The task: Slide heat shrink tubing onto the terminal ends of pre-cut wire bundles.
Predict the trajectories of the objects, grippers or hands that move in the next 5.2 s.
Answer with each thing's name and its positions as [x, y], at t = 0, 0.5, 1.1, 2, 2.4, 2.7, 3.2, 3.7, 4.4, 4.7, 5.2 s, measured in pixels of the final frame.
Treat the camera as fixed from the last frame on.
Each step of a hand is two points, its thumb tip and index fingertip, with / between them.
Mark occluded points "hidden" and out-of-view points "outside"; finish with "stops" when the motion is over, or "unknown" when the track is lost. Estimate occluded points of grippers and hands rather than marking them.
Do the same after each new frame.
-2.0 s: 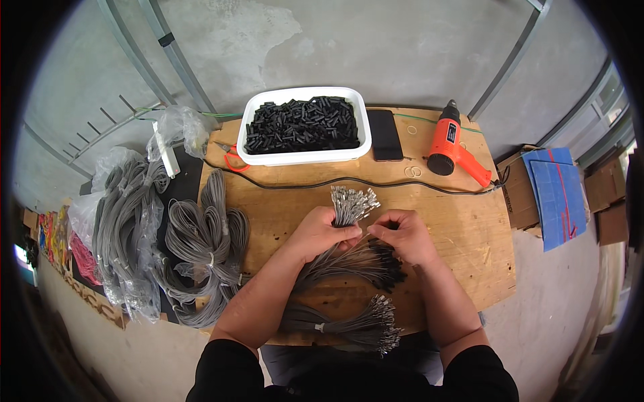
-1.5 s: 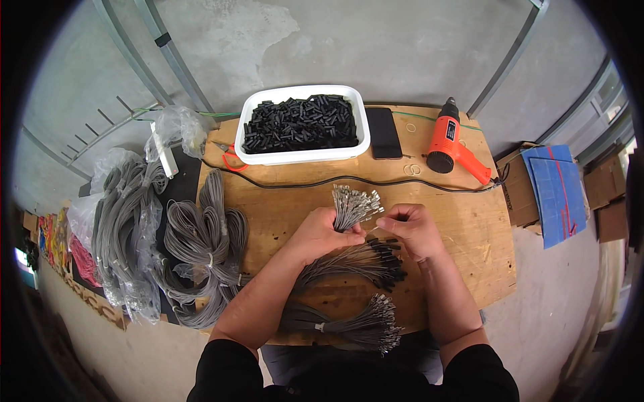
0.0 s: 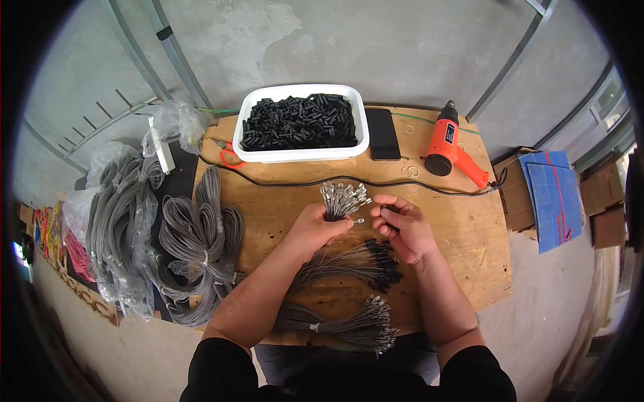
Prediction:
black heat shrink tube: [382, 209] [368, 217] [364, 217] [371, 220] [366, 223] [365, 224] [364, 226] hidden hidden hidden hidden
right hand: [385, 209]/[381, 203] [373, 217]/[369, 211] [370, 216]/[369, 210] [382, 209]/[377, 213] [377, 213]/[371, 217] [375, 215]/[369, 218] [376, 218]/[368, 219] [376, 219]/[375, 222] [371, 221]/[370, 222] [369, 222]/[366, 222] [386, 208]/[376, 199]

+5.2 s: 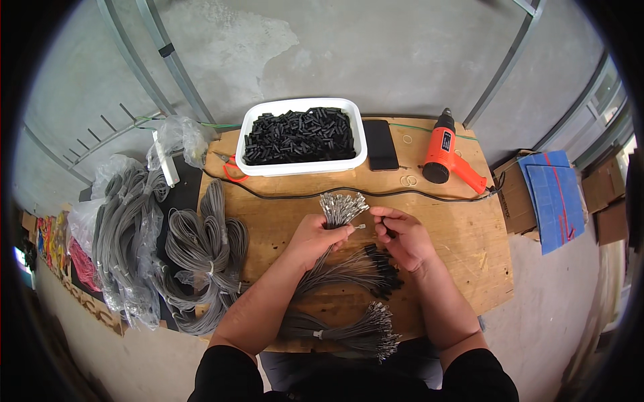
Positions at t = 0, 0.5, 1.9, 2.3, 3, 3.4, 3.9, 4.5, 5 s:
black heat shrink tube: [382, 220] [371, 224] [367, 226] [367, 228] [365, 227] [364, 228] [369, 226] [366, 230] [365, 233]
right hand: [385, 217]/[376, 209] [377, 220]/[372, 215] [372, 224]/[369, 218] [373, 226]/[371, 220] [371, 228]/[368, 222] [370, 229]/[368, 224] [383, 215]/[374, 217] [376, 221]/[368, 225] [387, 242]/[384, 238]

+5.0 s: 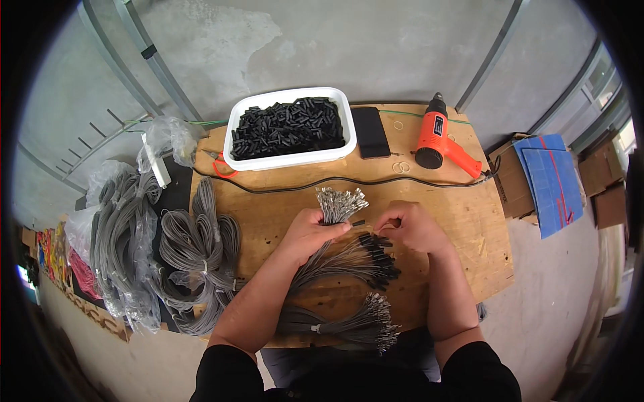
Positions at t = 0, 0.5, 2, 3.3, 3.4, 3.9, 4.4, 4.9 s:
right hand: [381, 232]/[378, 228] [382, 244]/[379, 237] [357, 221]/[356, 223] [364, 216]/[363, 210] [364, 215]/[362, 208] [364, 218]/[363, 210] [370, 213]/[367, 208] [370, 207]/[362, 210]

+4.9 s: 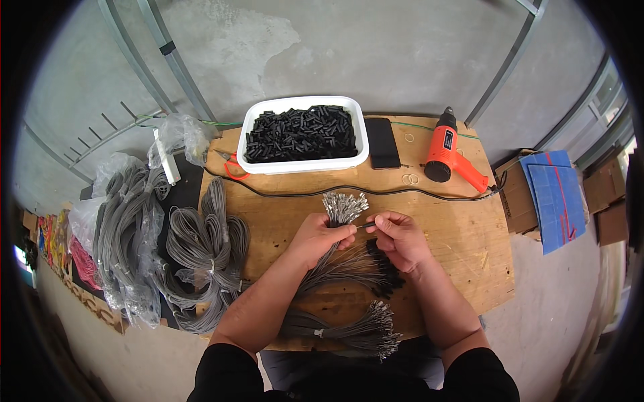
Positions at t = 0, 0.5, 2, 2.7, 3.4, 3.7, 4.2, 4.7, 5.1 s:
grey wire bundle with metal terminals: [341, 213] [354, 224] [338, 213] [342, 218] [350, 221] [352, 223] [347, 216] [352, 215] [354, 214]
black heat shrink tube: [368, 225] [377, 237] hidden hidden hidden hidden hidden hidden hidden
left hand: [354, 226]/[353, 230] [360, 236]/[362, 238] [347, 227]/[352, 225] [352, 232]/[352, 231] [360, 240]/[358, 237] [361, 242]/[359, 241] [356, 232]/[355, 232] [362, 230]/[357, 233] [364, 231]/[359, 234]
right hand: [380, 217]/[371, 219] [389, 218]/[383, 223] [367, 256]/[370, 252] [365, 228]/[365, 225] [377, 234]/[382, 237] [372, 239]/[373, 238] [366, 275]/[367, 249] [383, 286]/[360, 256] [412, 242]/[408, 228]

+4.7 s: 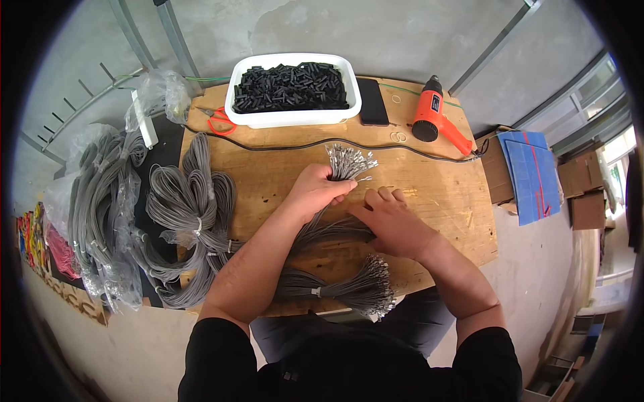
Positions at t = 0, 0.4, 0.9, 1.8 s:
black heat shrink tube: hidden hidden [372, 175] [378, 163]
right hand: [376, 241]/[353, 209] [405, 195]/[401, 181] [380, 172]/[375, 167] [384, 159]/[377, 155]

